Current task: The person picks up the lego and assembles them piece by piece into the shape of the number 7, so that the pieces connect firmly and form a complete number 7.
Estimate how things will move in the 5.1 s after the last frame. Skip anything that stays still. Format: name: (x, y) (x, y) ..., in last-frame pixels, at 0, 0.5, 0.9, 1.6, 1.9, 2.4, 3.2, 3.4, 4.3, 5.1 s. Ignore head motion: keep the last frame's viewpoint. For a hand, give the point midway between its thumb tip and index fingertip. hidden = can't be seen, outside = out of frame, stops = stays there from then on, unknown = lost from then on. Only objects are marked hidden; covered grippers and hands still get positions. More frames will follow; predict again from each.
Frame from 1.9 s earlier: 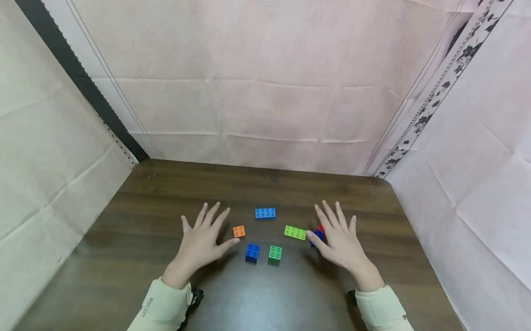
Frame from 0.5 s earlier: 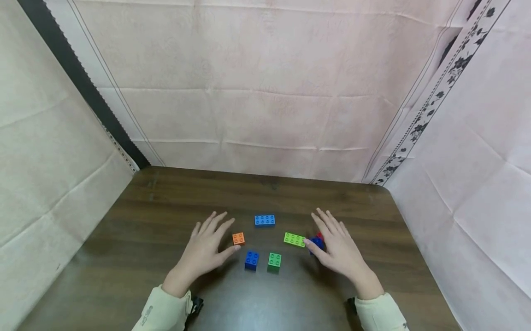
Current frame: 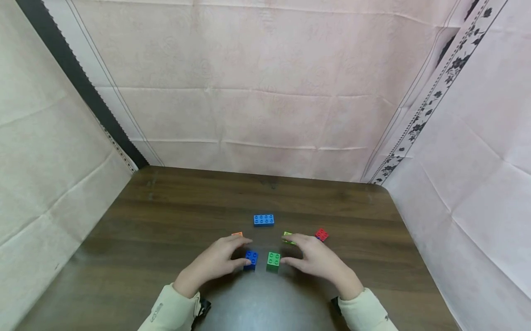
dark blue square brick: (251, 259) (252, 259) (253, 259) (254, 260) (255, 260) (257, 261) (263, 269) stops
left hand: (250, 252) (253, 260) (252, 258) (252, 260) (253, 260) (256, 260) (261, 263) stops
right hand: (280, 249) (271, 258) (271, 263) (269, 257) (267, 258) (265, 258) (262, 258) stops

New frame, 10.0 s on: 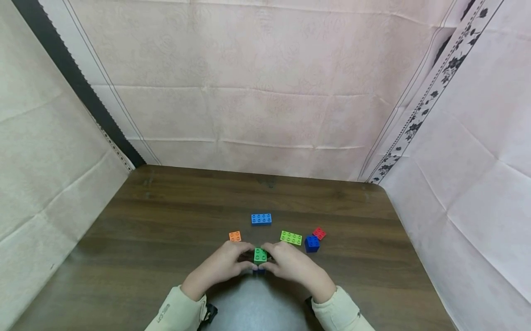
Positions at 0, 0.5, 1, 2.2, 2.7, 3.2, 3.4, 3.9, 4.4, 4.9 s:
right hand: (258, 261) (258, 261) (258, 261) (258, 261) (264, 255) (288, 239) (298, 236) (301, 243) (306, 245) (307, 246)

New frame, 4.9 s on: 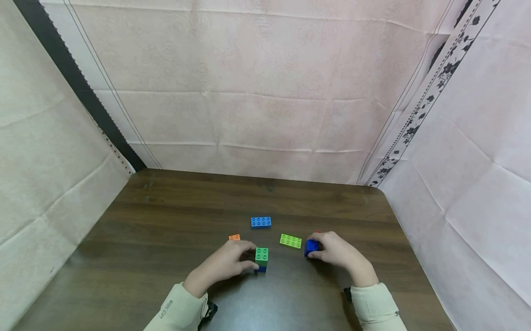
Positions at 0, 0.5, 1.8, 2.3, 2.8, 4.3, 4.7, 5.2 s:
dark blue square brick: (311, 247) (310, 246) (305, 245) (304, 246) (299, 244) (289, 245) (287, 244) (283, 244)
right hand: (306, 249) (305, 247) (300, 246) (299, 249) (295, 247) (284, 247) (282, 247) (278, 246)

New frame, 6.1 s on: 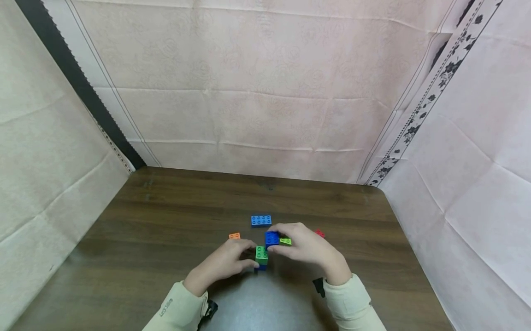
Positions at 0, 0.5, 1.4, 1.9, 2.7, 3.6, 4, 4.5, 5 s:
dark blue square brick: (272, 240) (264, 245) stops
right hand: (266, 243) (258, 249) stops

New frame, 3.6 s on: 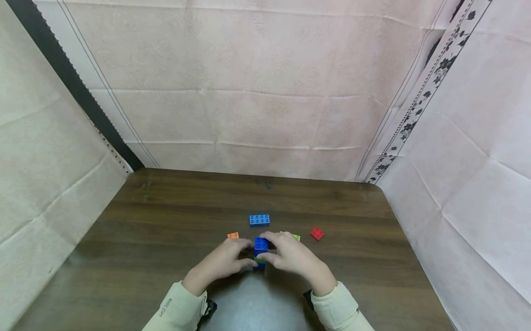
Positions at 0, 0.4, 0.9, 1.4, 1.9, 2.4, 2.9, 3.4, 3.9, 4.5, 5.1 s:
dark blue square brick: (260, 268) (260, 267) (261, 267) (260, 267) (260, 267) (260, 267) (260, 268) (261, 268) (264, 268) (275, 272) (276, 272)
green square brick: (260, 261) (259, 261) (260, 261) (259, 261) (259, 261) (259, 261) (259, 260) (261, 262) (264, 262) (275, 266) (276, 266)
dark blue square brick: (261, 246) (261, 246) (261, 246) (261, 246) (261, 245) (261, 245) (262, 245) (262, 246) (266, 249) (279, 253) (280, 252)
lime green rectangular brick: (296, 237) (296, 237) (296, 237) (296, 237) (296, 237) (296, 237) (296, 237) (296, 237) (296, 237) (296, 237) (283, 232)
left hand: (258, 257) (258, 257) (258, 258) (258, 257) (258, 257) (258, 257) (258, 257) (258, 258) (261, 242) (283, 237) (283, 236)
right hand: (255, 249) (255, 249) (255, 250) (255, 250) (256, 250) (256, 250) (256, 251) (257, 250) (263, 254) (275, 257) (274, 256)

